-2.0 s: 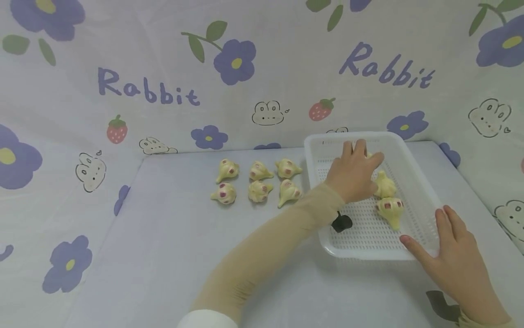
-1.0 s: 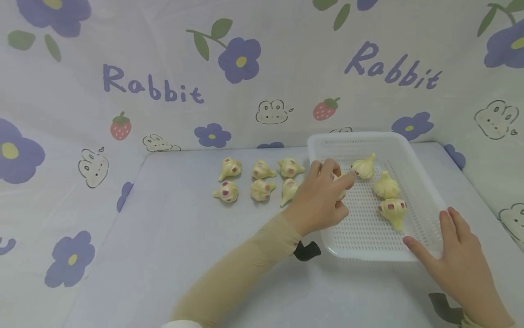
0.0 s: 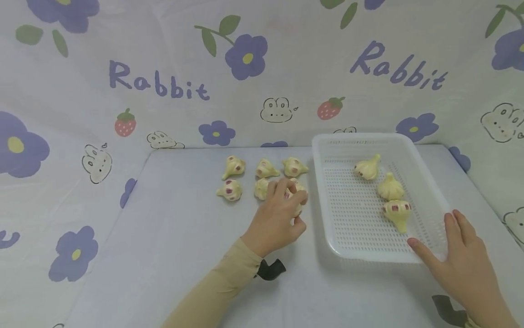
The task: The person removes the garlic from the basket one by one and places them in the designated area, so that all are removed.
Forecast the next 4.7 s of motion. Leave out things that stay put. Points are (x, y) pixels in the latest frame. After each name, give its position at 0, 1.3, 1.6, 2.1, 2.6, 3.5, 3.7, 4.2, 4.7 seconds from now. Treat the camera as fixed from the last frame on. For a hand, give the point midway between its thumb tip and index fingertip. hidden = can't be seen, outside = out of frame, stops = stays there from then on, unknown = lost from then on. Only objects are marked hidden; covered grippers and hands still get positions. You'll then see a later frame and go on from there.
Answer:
garlic bulb with purple spots: (292, 200) (247, 205) (240, 208) (237, 208) stops
left hand: (301, 207) (259, 205) (252, 208) (249, 208) (248, 210) (246, 208) (247, 208) stops

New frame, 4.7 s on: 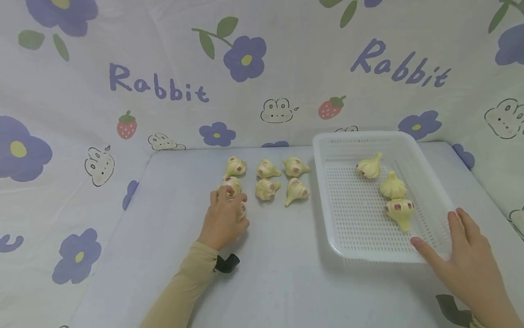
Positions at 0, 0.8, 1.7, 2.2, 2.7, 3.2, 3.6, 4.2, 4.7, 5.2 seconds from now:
left hand: (251, 206) (248, 199) (272, 196) (293, 191) (318, 187) (339, 184) (355, 182) (370, 181) (379, 174) (383, 169)

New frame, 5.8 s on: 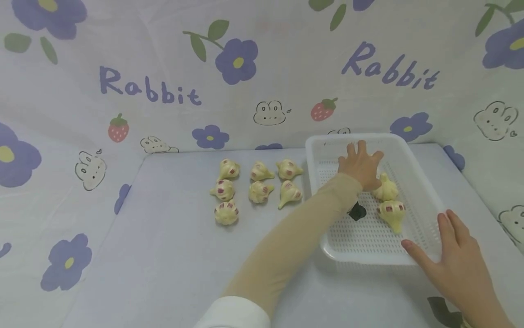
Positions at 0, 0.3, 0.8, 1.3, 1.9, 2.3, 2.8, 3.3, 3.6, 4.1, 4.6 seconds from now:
pale garlic bulb with long stem: (365, 167) (365, 167) (365, 167) (365, 167) (364, 160) (362, 161) (363, 163) (364, 163) (366, 158) (370, 155) (371, 150)
left hand: (374, 167) (373, 167) (373, 169) (371, 173) (369, 176) (367, 181) (365, 183) (364, 183) (366, 180) (371, 177) (370, 173)

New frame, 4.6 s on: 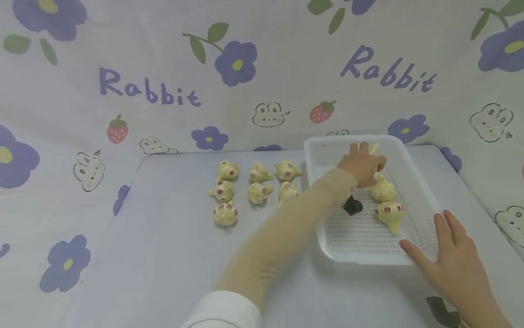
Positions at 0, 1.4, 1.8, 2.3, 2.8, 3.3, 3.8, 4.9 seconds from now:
pale garlic bulb with long stem: (370, 157) (342, 168) (323, 172) (292, 179) (262, 184) (260, 199) (259, 206) (259, 212)
left hand: (368, 174) (341, 184) (325, 188) (301, 191) (273, 194) (271, 205) (270, 213) (271, 214)

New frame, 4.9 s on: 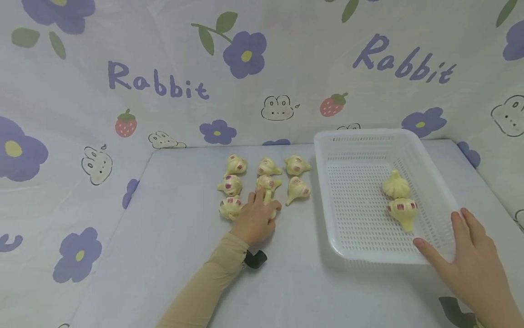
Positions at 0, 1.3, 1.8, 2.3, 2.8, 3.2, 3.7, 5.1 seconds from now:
left hand: (279, 209) (281, 198) (295, 194) (328, 183) (357, 180) (386, 176) (407, 173) (406, 177)

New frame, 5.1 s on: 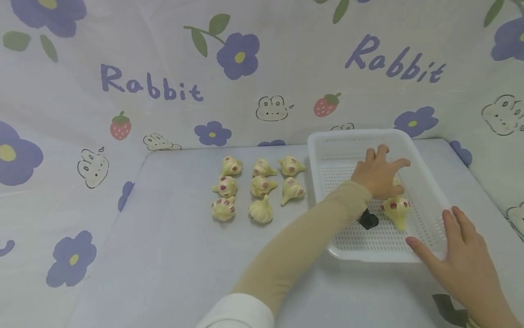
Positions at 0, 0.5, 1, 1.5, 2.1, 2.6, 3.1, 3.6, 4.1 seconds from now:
pale yellow garlic bulb: (395, 183) (395, 183) (393, 183) (392, 183) (390, 183) (388, 184) (385, 184) (382, 182) (382, 180)
left hand: (399, 175) (394, 179) (394, 184) (393, 187) (390, 191) (387, 194) (382, 197) (376, 197) (377, 194)

